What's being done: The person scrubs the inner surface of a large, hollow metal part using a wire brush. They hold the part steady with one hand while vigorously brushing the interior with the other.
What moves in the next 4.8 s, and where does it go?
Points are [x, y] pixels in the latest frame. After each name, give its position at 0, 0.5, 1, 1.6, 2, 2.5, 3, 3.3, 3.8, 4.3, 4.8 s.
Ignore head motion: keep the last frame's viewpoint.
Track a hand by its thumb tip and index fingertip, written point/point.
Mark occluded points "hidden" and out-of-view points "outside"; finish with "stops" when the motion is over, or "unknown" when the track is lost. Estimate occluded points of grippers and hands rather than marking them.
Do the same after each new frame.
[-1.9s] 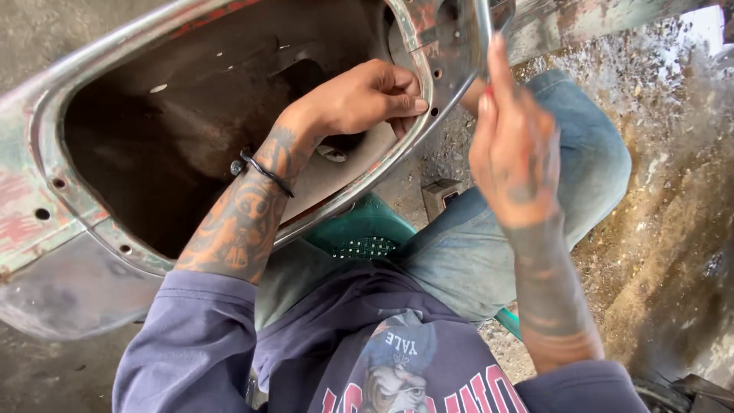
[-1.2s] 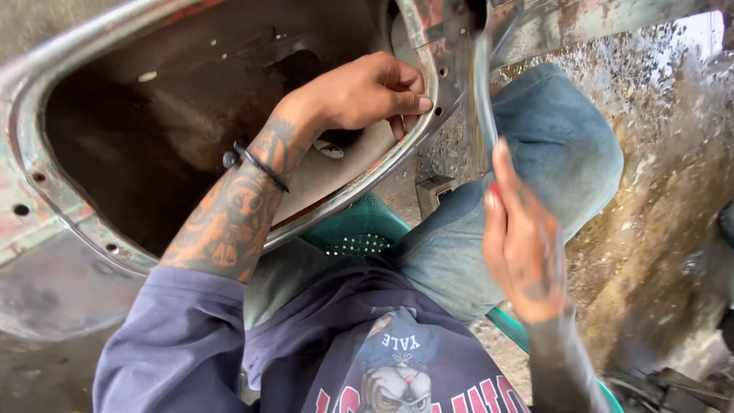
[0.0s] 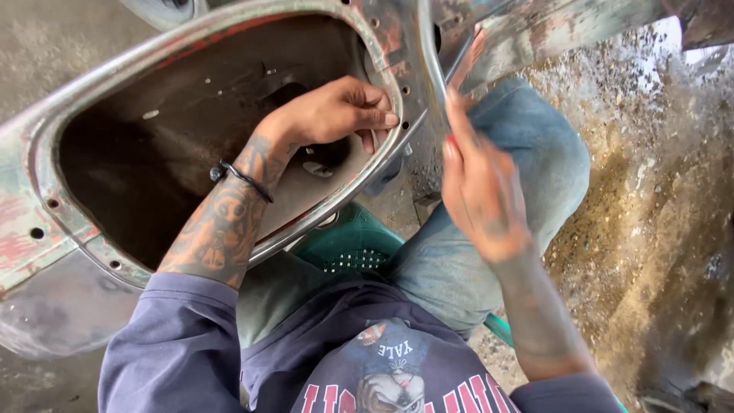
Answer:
wire brush with red handle: [438, 86] [446, 102] [437, 99] [425, 36] [438, 93] [440, 85] [435, 72] [452, 144] [454, 146] [457, 149] [452, 137]
right hand: [450, 145]/[453, 93] [456, 152]/[461, 98] [451, 149]/[454, 96] [441, 106]/[439, 48] [456, 148]/[455, 93] [463, 141]/[460, 86] [456, 132]/[453, 78] [463, 189]/[465, 138] [467, 190]/[468, 137] [470, 190]/[471, 140] [466, 180]/[467, 129]

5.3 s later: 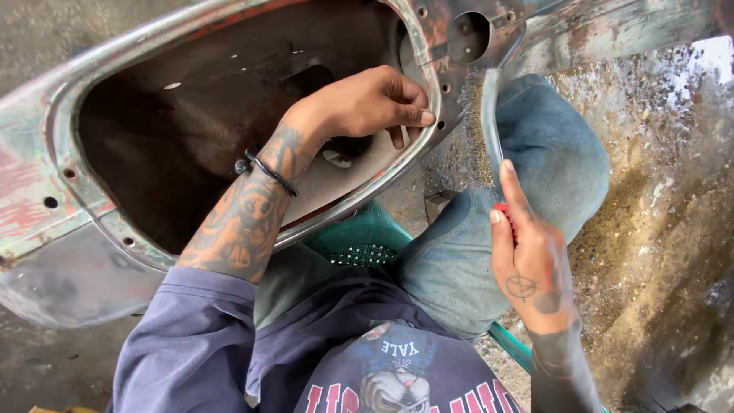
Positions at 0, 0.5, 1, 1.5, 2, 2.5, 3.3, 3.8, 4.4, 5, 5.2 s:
wire brush with red handle: [492, 155] [482, 158] [483, 157] [476, 154] [473, 156] [471, 149] [477, 92] [476, 87] [469, 140] [471, 97] [497, 43]
right hand: [499, 205]/[511, 154] [490, 210]/[501, 159] [486, 199]/[499, 147] [479, 199]/[495, 148] [477, 200]/[491, 152] [476, 199]/[488, 147] [477, 161]/[492, 103] [477, 149]/[494, 91] [475, 188]/[487, 135] [481, 153]/[497, 100] [493, 106]/[512, 64]

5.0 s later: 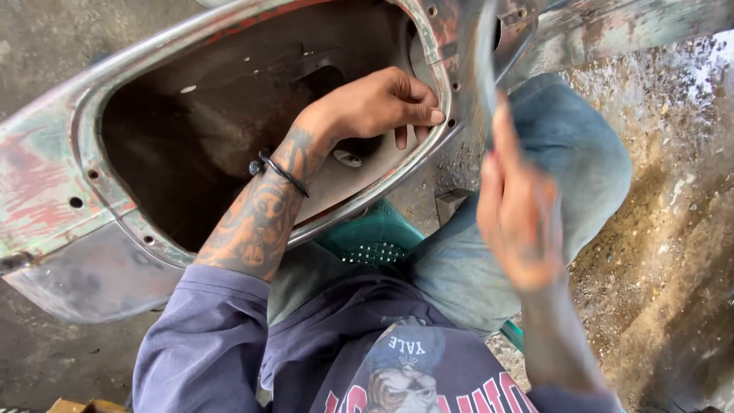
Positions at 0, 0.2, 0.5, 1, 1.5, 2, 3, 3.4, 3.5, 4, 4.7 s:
wire brush with red handle: [486, 89] [514, 33] [486, 74] [516, 59] [522, 33] [533, 39] [631, 83] [619, 176] [620, 177] [625, 160] [621, 172]
left hand: [441, 112]/[432, 129] [446, 108]/[434, 125] [445, 111]/[432, 129] [448, 111]/[434, 129] [445, 112]/[433, 130] [448, 110]/[435, 129] [453, 138]/[410, 147] [460, 97]/[427, 122] [459, 88]/[431, 117] [444, 135]/[403, 151] [438, 124]/[401, 152]
right hand: [496, 147]/[513, 93] [509, 99]/[529, 55] [493, 129]/[507, 74] [518, 121]/[535, 70] [514, 105]/[532, 44] [526, 93]/[547, 35] [652, 100]/[616, 118] [643, 146]/[613, 167] [641, 147]/[614, 169] [657, 138]/[616, 158] [649, 148]/[616, 169]

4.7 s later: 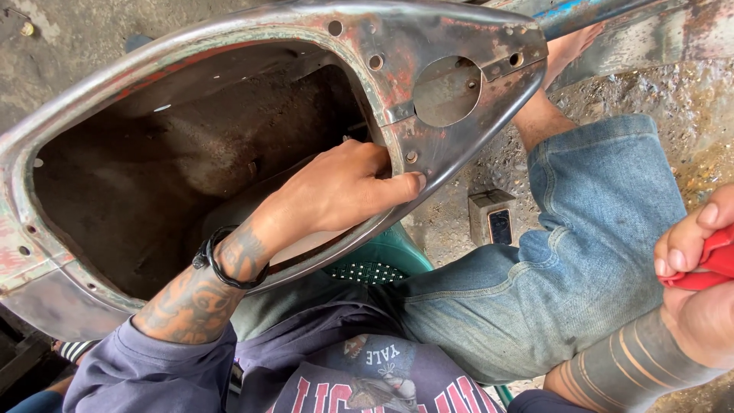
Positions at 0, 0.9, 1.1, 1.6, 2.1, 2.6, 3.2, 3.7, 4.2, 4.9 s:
wire brush with red handle: [709, 258] [711, 260] [713, 266] [709, 263] [709, 255] [711, 257] [710, 263] [717, 263] [710, 266] outside
left hand: [418, 179]/[383, 191] [424, 177]/[393, 191] [428, 176]/[381, 198] [424, 176]/[380, 195] [433, 180]/[387, 190] [430, 175]/[389, 192] [431, 176]/[388, 189] [433, 175]/[395, 188] [435, 176]/[397, 187] [453, 164]/[403, 188]
right hand: outside/[703, 248] outside/[711, 245] outside/[712, 246] outside/[714, 245] outside/[710, 234] outside/[713, 239] outside/[709, 242] outside/[714, 242] outside/[710, 235] outside

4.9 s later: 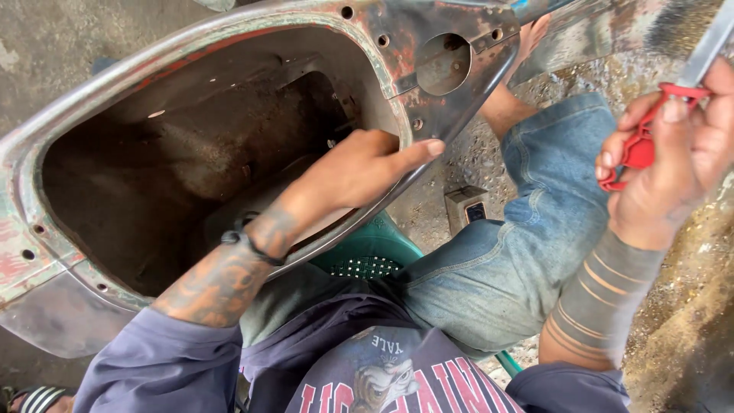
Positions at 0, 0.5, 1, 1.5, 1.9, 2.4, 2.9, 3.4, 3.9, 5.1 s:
wire brush with red handle: [692, 75] [671, 47] [678, 43] [504, 126] [481, 60] [487, 73] [496, 153] [464, 178] [484, 150] [473, 136]
left hand: [431, 145]/[389, 178] [466, 165]/[411, 158] [461, 148]/[398, 150] [406, 108]/[411, 112] [404, 105]/[410, 106] [393, 94]/[405, 107] [389, 92]/[407, 97] [340, 62]/[347, 48] [344, 63]/[351, 50] [301, 2]/outside
right hand: [676, 108]/[685, 85] [637, 84]/[665, 45] [638, 79]/[672, 37] [512, 210]/[535, 145] [481, 160]/[499, 83] [501, 168]/[514, 88] [520, 232]/[517, 172] [504, 243]/[494, 184] [518, 220]/[516, 156] [506, 210]/[508, 144]

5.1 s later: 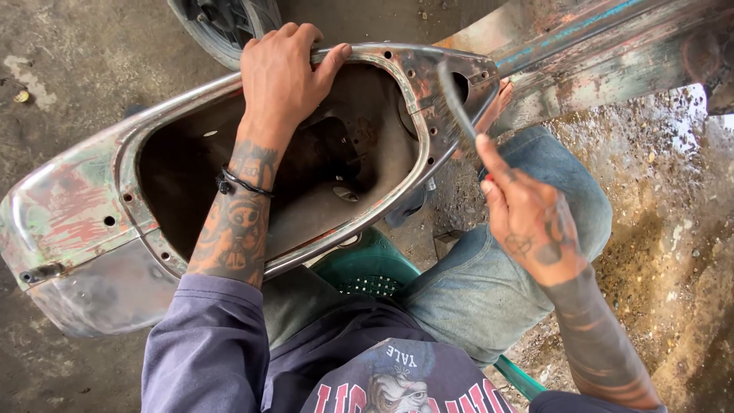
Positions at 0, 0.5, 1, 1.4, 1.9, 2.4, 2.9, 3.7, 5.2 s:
wire brush with red handle: [466, 126] [465, 127] [479, 120] [482, 117] [473, 130] [466, 131] [461, 131] [468, 124] [451, 134]

